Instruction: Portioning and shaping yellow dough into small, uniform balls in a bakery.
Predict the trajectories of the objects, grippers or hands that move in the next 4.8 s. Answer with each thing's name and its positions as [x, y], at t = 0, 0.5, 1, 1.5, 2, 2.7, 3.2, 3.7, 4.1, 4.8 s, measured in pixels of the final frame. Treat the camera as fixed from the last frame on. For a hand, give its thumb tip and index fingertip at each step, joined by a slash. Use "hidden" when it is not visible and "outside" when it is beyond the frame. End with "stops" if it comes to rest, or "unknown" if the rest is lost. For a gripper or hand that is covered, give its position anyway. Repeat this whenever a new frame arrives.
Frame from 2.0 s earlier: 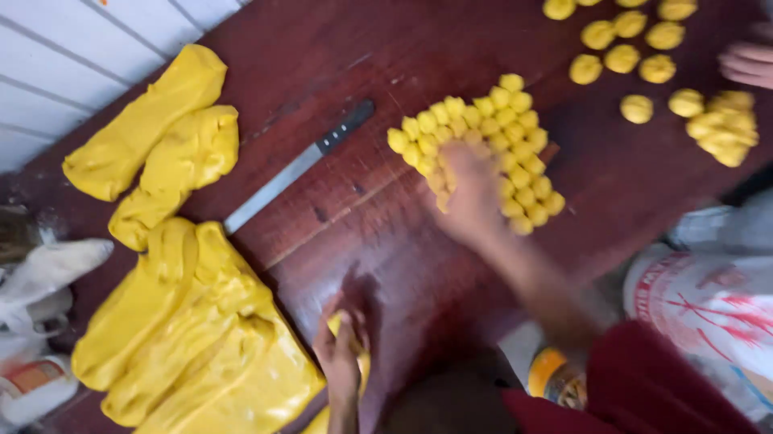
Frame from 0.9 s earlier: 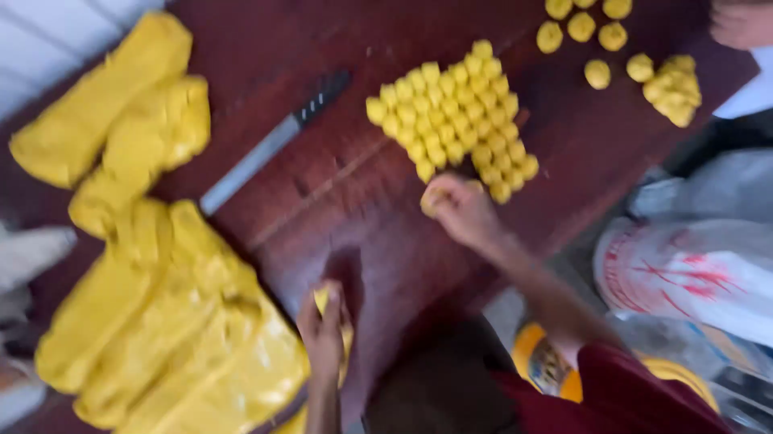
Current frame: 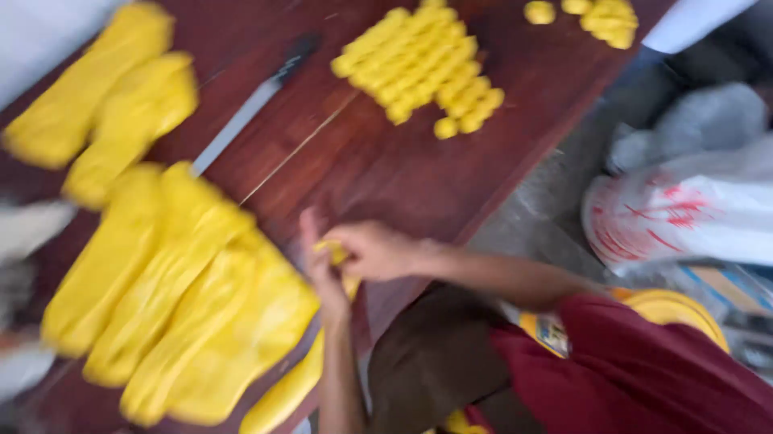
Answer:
short yellow dough piece: [341, 263] [344, 292] [322, 267] [320, 211] [350, 282] [317, 260] [319, 255] [327, 279] [305, 289] [320, 321]
yellow dough ball: hidden [346, 267] [416, 1] hidden hidden outside hidden hidden hidden hidden
yellow dough ball: hidden hidden hidden hidden [365, 238] outside outside stops
yellow dough ball: hidden hidden hidden hidden hidden hidden hidden [365, 203] [337, 60] [317, 55]
left hand: [331, 257]/[312, 221] [360, 286]/[358, 276] [321, 250]/[324, 246] [323, 208]/[303, 182] [362, 289]/[363, 276] [312, 248]/[316, 245] [329, 274]/[309, 238] [331, 275]/[331, 268] [309, 273]/[313, 270] [338, 308]/[317, 284]
right hand: [338, 269]/[327, 252] [329, 277]/[335, 266] [422, 18]/[419, 1] [338, 214]/[322, 181] [351, 242]/[355, 232] outside [316, 267]/[299, 248] [350, 204]/[361, 196] [337, 70]/[335, 45] [310, 315]/[303, 302]

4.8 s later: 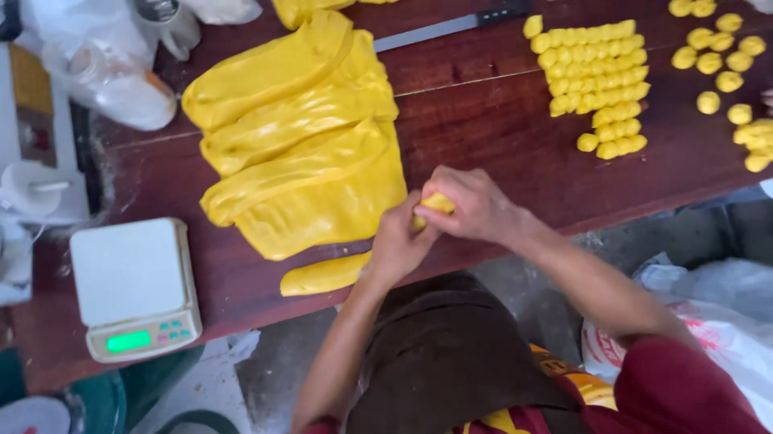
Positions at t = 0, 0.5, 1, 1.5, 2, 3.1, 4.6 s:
short yellow dough piece: [419, 222] [390, 184] [455, 179] hidden hidden hidden hidden
long yellow dough rope: [326, 276] [326, 276] [326, 276] [371, 236] [504, 197] [516, 160] [514, 192]
yellow dough ball: [438, 204] [543, 46] [560, 14] stops
left hand: [437, 223]/[431, 193] [404, 184]/[403, 179] [438, 184]/[439, 161] [354, 268]/[344, 241] [494, 223]/[492, 190] [465, 148]/[449, 111] [611, 217]/[610, 196]
right hand: [418, 210]/[427, 193] [543, 55]/[545, 43] [527, 52]/[533, 27] [442, 238]/[444, 220] [563, 210]/[570, 193] [495, 131]/[531, 96] [616, 199]/[632, 185]

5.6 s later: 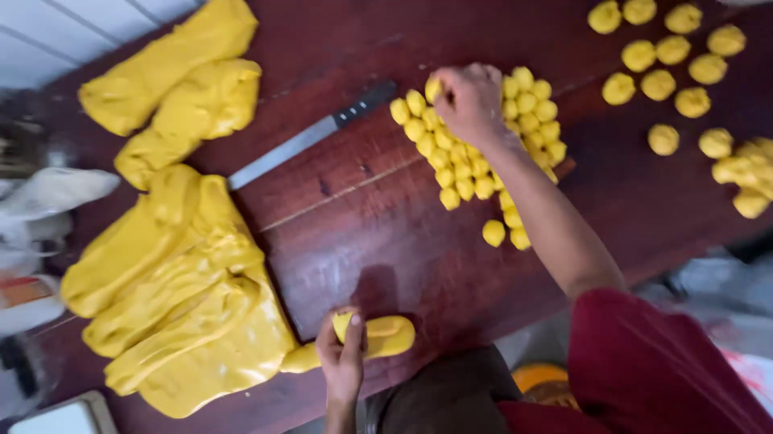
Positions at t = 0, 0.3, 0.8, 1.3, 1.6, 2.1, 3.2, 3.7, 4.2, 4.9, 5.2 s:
long yellow dough rope: [362, 339] [341, 355] [299, 406] [306, 387] [321, 360] [328, 345] [325, 360] [336, 346] [304, 359] [310, 367] [321, 362]
yellow dough ball: [435, 89] [388, 131] stops
yellow dough ball: hidden hidden [348, 399] [411, 339] [441, 150] [392, 125] stops
yellow dough ball: hidden hidden hidden hidden hidden hidden [422, 243] [431, 119] [405, 120] stops
yellow dough ball: hidden hidden hidden hidden hidden hidden hidden hidden hidden [421, 281] [444, 122]
left hand: [358, 318]/[359, 313] [331, 308]/[325, 289] [365, 398]/[368, 355] [388, 364]/[386, 356] [377, 298]/[380, 296] [342, 278]/[337, 249] [403, 332]/[406, 325] [356, 289]/[360, 288] [354, 303]/[346, 261] [372, 343]/[375, 336] [342, 307]/[346, 304]
right hand: [439, 97]/[436, 82] [416, 161]/[415, 131] [345, 402]/[333, 378] [390, 320]/[403, 314] [434, 165]/[436, 162] [393, 225]/[388, 196] [411, 244]/[423, 237] [429, 123]/[427, 106] [352, 311]/[347, 287] [403, 275]/[419, 268] [444, 135]/[444, 118]

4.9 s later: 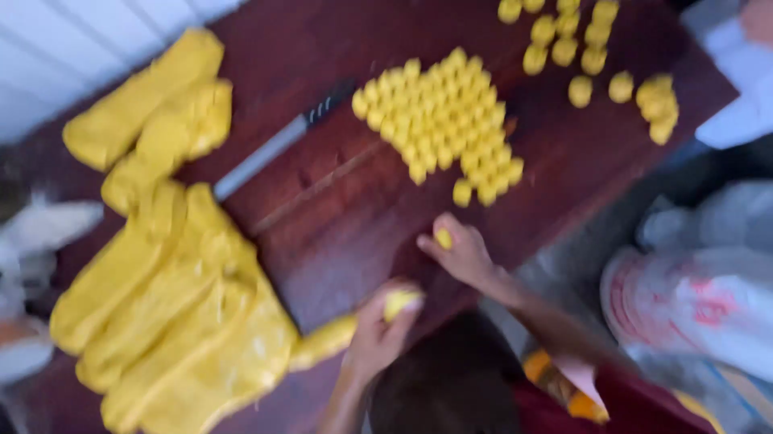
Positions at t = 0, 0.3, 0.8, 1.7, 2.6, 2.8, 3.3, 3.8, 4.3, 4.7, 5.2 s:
long yellow dough rope: [345, 330] [351, 335] [346, 323] [299, 327] [347, 311] [337, 324] [302, 360] [315, 334] [328, 309] [324, 305] [287, 363]
yellow dough ball: [443, 239] [446, 81] [417, 85] stops
yellow dough ball: hidden hidden hidden [366, 274] [446, 82] [426, 83] stops
yellow dough ball: hidden hidden hidden hidden hidden hidden [340, 312] [416, 239] [443, 82] [427, 79] [427, 79]
left hand: [407, 297]/[409, 290] [365, 279]/[367, 277] [349, 261]/[337, 243] [362, 297]/[360, 290] [335, 267]/[339, 263] [329, 275]/[326, 260] [344, 329]/[339, 295] [340, 297]/[341, 293] [323, 271]/[327, 267] [322, 267]/[312, 243] [338, 347]/[337, 322]
right hand: [424, 236]/[439, 227] [447, 97]/[445, 80] [410, 174]/[410, 151] [346, 276]/[353, 267] [451, 91]/[448, 75] [427, 132]/[430, 101] [330, 329]/[321, 311] [395, 229]/[408, 227] [443, 82]/[443, 76] [350, 263]/[338, 233] [309, 348]/[311, 339]

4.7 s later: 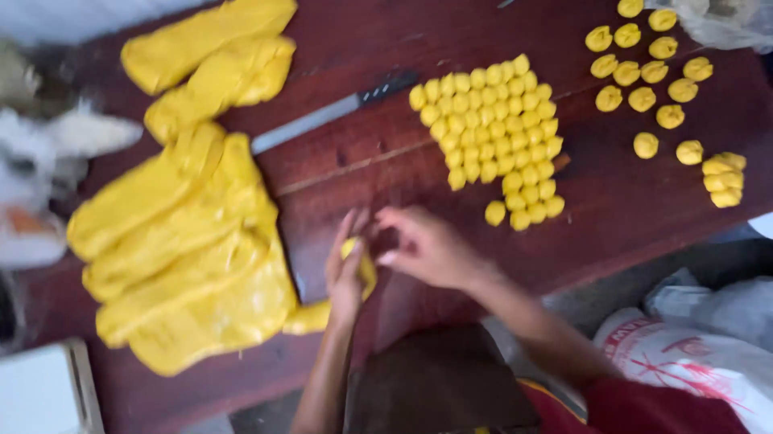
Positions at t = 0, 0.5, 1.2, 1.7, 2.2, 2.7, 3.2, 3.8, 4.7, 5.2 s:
long yellow dough rope: [353, 283] [305, 336] [337, 293] [325, 298] [301, 356] [342, 314] [356, 286] [364, 354] [349, 291] [312, 324]
yellow dough ball: hidden [347, 328] [457, 191] stops
yellow dough ball: hidden hidden hidden hidden [369, 345] [460, 193] [469, 184] stops
yellow dough ball: hidden hidden hidden hidden hidden hidden hidden [380, 347] [487, 182] [487, 182]
yellow dough ball: [495, 212] [495, 212] [495, 212] [495, 212] [495, 212] [495, 212] [495, 212] [495, 212] [480, 217] [461, 201]
left hand: [358, 243]/[352, 214] [361, 332]/[365, 305] [356, 266]/[360, 266] [369, 263]/[367, 227] [359, 367]/[367, 341] [343, 273]/[346, 274] [377, 261]/[377, 234] [383, 358]/[390, 333] [334, 282]/[339, 280] [311, 308]/[319, 297]
right hand: [393, 246]/[386, 211] [334, 328]/[339, 320] [445, 198]/[459, 183] [365, 277]/[371, 252] [353, 338]/[363, 331] [457, 204]/[461, 186] [393, 292]/[396, 254] [358, 348]/[369, 342] [470, 223]/[485, 202] [451, 218]/[468, 206]

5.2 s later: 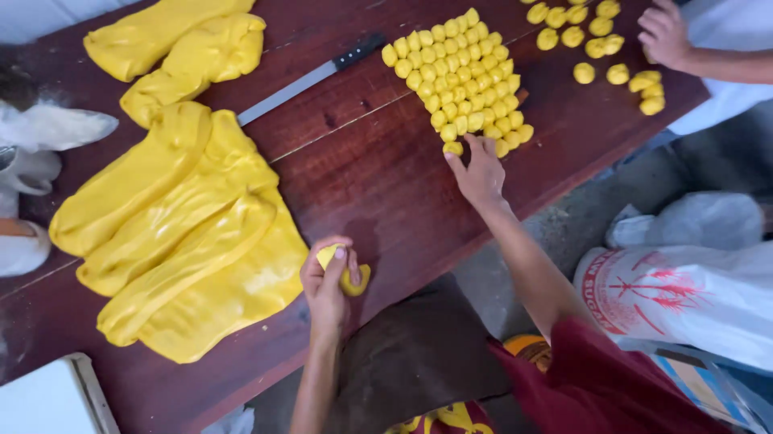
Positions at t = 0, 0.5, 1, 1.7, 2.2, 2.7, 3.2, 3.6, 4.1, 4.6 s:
long yellow dough rope: [347, 272] [383, 268] [405, 277] [405, 204] [386, 295] [443, 259] [401, 270] [373, 287] [400, 269] [434, 335]
yellow dough ball: hidden [401, 255] [445, 213] [463, 144] [463, 144] [463, 144] [463, 144] [463, 144] [463, 144] hidden
yellow dough ball: hidden hidden hidden hidden [398, 279] [459, 213] [479, 133] [473, 137] [473, 137] hidden
yellow dough ball: hidden hidden hidden hidden hidden hidden hidden hidden [410, 256] [401, 230]
left hand: [343, 255]/[348, 245] [387, 284]/[381, 239] [423, 292]/[426, 283] [407, 191]/[396, 165] [410, 291]/[412, 274] [471, 274]/[475, 264] [388, 253]/[391, 248] [368, 266]/[363, 245] [407, 282]/[407, 247] [411, 321]/[404, 307]
right hand: [449, 161]/[463, 146] [373, 270]/[381, 248] [431, 218]/[444, 212] [423, 201]/[419, 174] [385, 276]/[388, 269] [451, 209]/[461, 207] [472, 143]/[479, 130] [463, 159]/[474, 140] [393, 266]/[394, 247] [380, 228]/[389, 225]

